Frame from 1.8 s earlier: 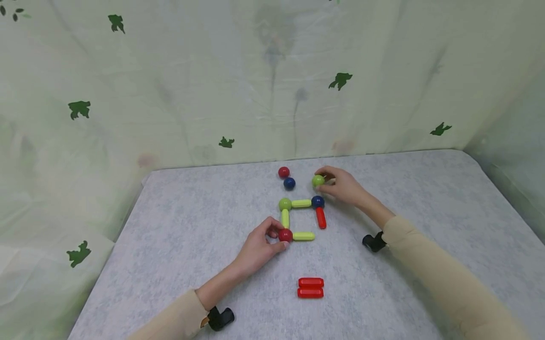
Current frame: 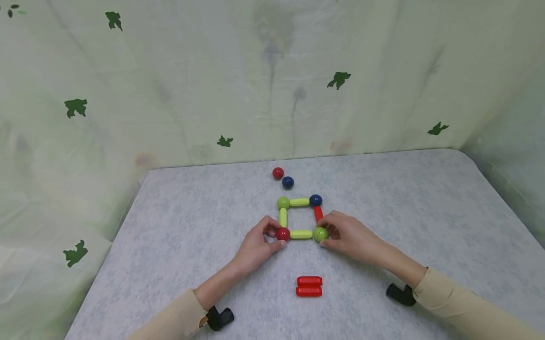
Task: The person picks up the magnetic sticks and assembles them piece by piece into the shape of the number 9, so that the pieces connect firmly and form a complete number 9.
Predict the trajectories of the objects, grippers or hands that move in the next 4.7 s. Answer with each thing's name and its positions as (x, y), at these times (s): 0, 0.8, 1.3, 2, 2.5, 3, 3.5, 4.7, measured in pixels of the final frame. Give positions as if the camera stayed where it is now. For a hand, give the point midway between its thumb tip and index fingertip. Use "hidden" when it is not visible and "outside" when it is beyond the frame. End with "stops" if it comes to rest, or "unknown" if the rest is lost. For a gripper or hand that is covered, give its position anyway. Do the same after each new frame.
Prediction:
left hand: (275, 235) (275, 235) (275, 235) (275, 235) (276, 234) (276, 234) (276, 233) (304, 280)
right hand: (311, 237) (314, 219) (311, 221) (310, 221) (311, 224) (310, 233) stops

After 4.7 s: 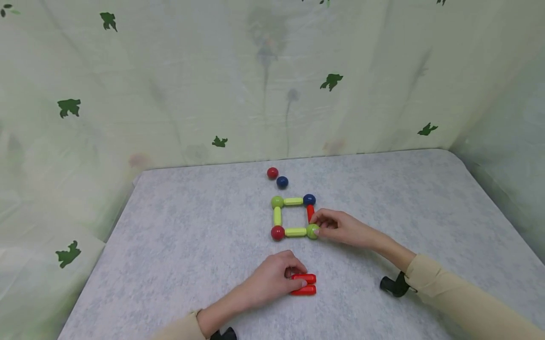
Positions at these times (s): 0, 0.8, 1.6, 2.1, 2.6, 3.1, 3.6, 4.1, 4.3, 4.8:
red magnetic stick: (304, 279) (303, 260) (317, 249) stops
left hand: (298, 278) (298, 262) (308, 246) (307, 246) (301, 249) (274, 230) stops
right hand: (305, 229) (305, 229) (304, 229) (304, 228) (305, 229) (304, 229) (305, 229) (308, 203) (295, 187) (275, 181)

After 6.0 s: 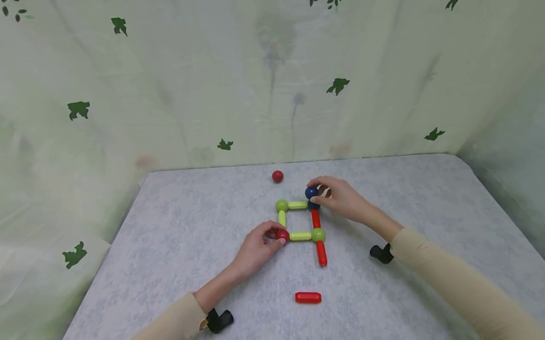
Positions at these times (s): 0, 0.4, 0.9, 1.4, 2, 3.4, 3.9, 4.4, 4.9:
red magnetic stick: (308, 297) (308, 297) (308, 297) (308, 297) (308, 297) (308, 297) (308, 294) (301, 276) (305, 274)
blue magnetic ball: (312, 193) (327, 218) (334, 259) (329, 274) (324, 273) stops
left hand: (277, 235) (277, 236) (277, 235) (277, 235) (277, 235) (299, 295) (299, 296) (292, 279) (294, 274)
right hand: (301, 194) (317, 221) (323, 261) (319, 277) (314, 276) stops

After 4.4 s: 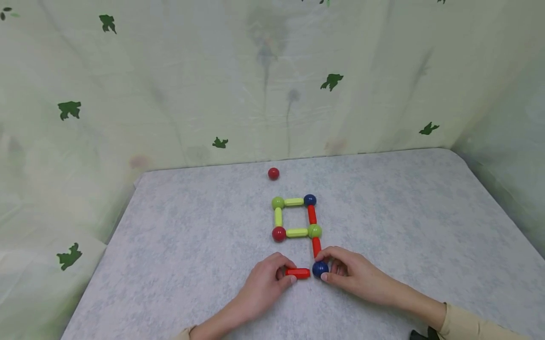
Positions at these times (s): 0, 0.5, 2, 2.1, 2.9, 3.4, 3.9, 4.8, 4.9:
red magnetic ball: (273, 173) (273, 173) (273, 173) (273, 173) (274, 173) (272, 174) (271, 172) (269, 232) (269, 238)
left hand: (289, 275) (291, 271) (248, 185) (248, 181) (270, 172) (266, 174) (266, 173) (265, 233) (265, 239)

